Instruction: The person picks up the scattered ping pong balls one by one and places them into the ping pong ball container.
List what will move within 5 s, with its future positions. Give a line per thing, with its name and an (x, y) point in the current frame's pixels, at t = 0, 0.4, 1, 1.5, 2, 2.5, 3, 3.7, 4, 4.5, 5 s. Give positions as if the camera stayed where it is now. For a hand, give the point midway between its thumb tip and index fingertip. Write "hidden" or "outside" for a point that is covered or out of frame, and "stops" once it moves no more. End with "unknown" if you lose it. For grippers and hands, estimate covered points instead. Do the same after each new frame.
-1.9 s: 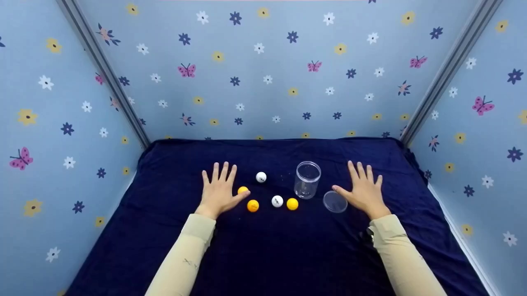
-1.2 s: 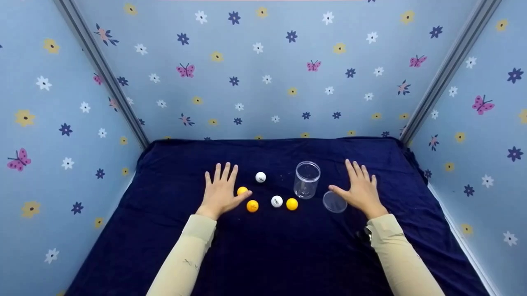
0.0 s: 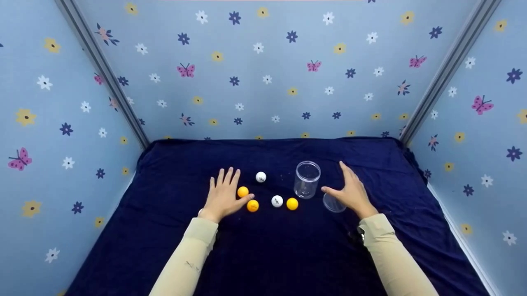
right hand: (325, 171) (323, 172) (319, 174) (315, 174) (310, 175) (307, 174) (305, 172) (303, 172) (302, 172) (300, 167) (299, 167)

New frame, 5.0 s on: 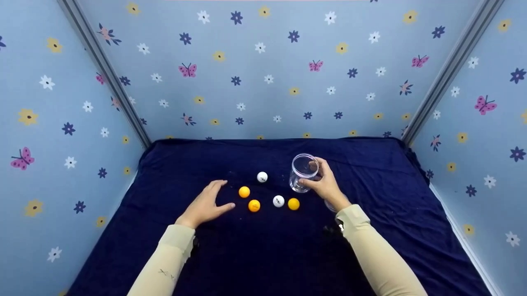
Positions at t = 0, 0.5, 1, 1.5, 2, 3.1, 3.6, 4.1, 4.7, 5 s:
clear plastic container: (303, 173) (301, 178) (297, 185) (294, 194) (290, 202) (285, 219) (284, 227) stops
left hand: (225, 189) (223, 190) (220, 191) (217, 192) (216, 194) (211, 201) (208, 203) stops
right hand: (300, 167) (298, 171) (295, 178) (290, 186) (287, 194) (283, 212) (282, 218) stops

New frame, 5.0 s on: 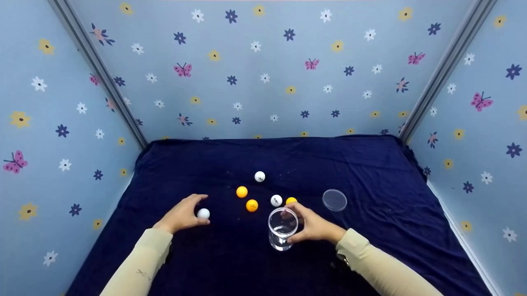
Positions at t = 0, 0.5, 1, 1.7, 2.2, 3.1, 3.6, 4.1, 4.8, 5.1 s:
white ping pong ball: (203, 215) (203, 215) (203, 214) (203, 213) (204, 206) (213, 197) (218, 194) (223, 191) (229, 190) (231, 190)
left hand: (203, 204) (203, 208) (203, 210) (202, 212) (203, 205) (212, 195) (218, 191) (222, 189) (229, 188) (231, 188)

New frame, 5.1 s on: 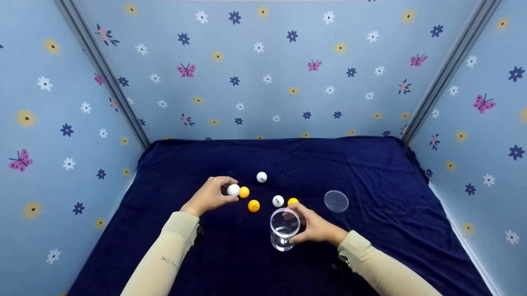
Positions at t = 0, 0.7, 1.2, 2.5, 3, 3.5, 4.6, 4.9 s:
white ping pong ball: (233, 190) (236, 190) (240, 189) (258, 193) (265, 196) (272, 200) (280, 211) (282, 215)
left hand: (233, 188) (236, 188) (239, 187) (256, 192) (264, 194) (268, 198) (275, 208) (277, 212)

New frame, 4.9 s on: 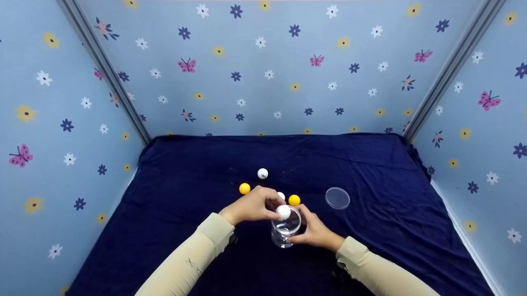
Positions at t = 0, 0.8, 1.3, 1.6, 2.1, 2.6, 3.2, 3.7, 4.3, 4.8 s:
white ping pong ball: (283, 212) (283, 218) (284, 219) (284, 220) (283, 238) stops
left hand: (278, 209) (278, 214) (279, 215) (279, 215) (279, 216) (280, 214) (275, 200) (265, 194) (255, 194) (250, 197)

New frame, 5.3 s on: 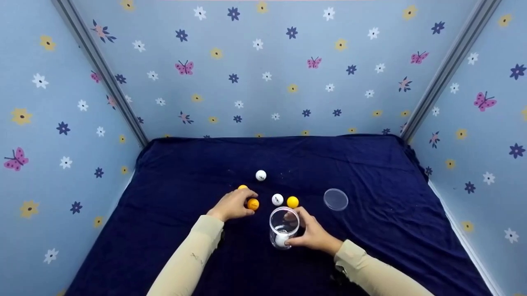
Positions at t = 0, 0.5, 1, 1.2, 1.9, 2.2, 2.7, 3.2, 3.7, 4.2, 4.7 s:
orange ping pong ball: (253, 204) (253, 204) (255, 203) (254, 201) (255, 195) (255, 193) (256, 192) (258, 189) (261, 188) (264, 189) (266, 190)
left hand: (250, 201) (250, 201) (251, 201) (251, 199) (251, 192) (252, 191) (253, 189) (255, 187) (258, 186) (260, 186) (263, 187)

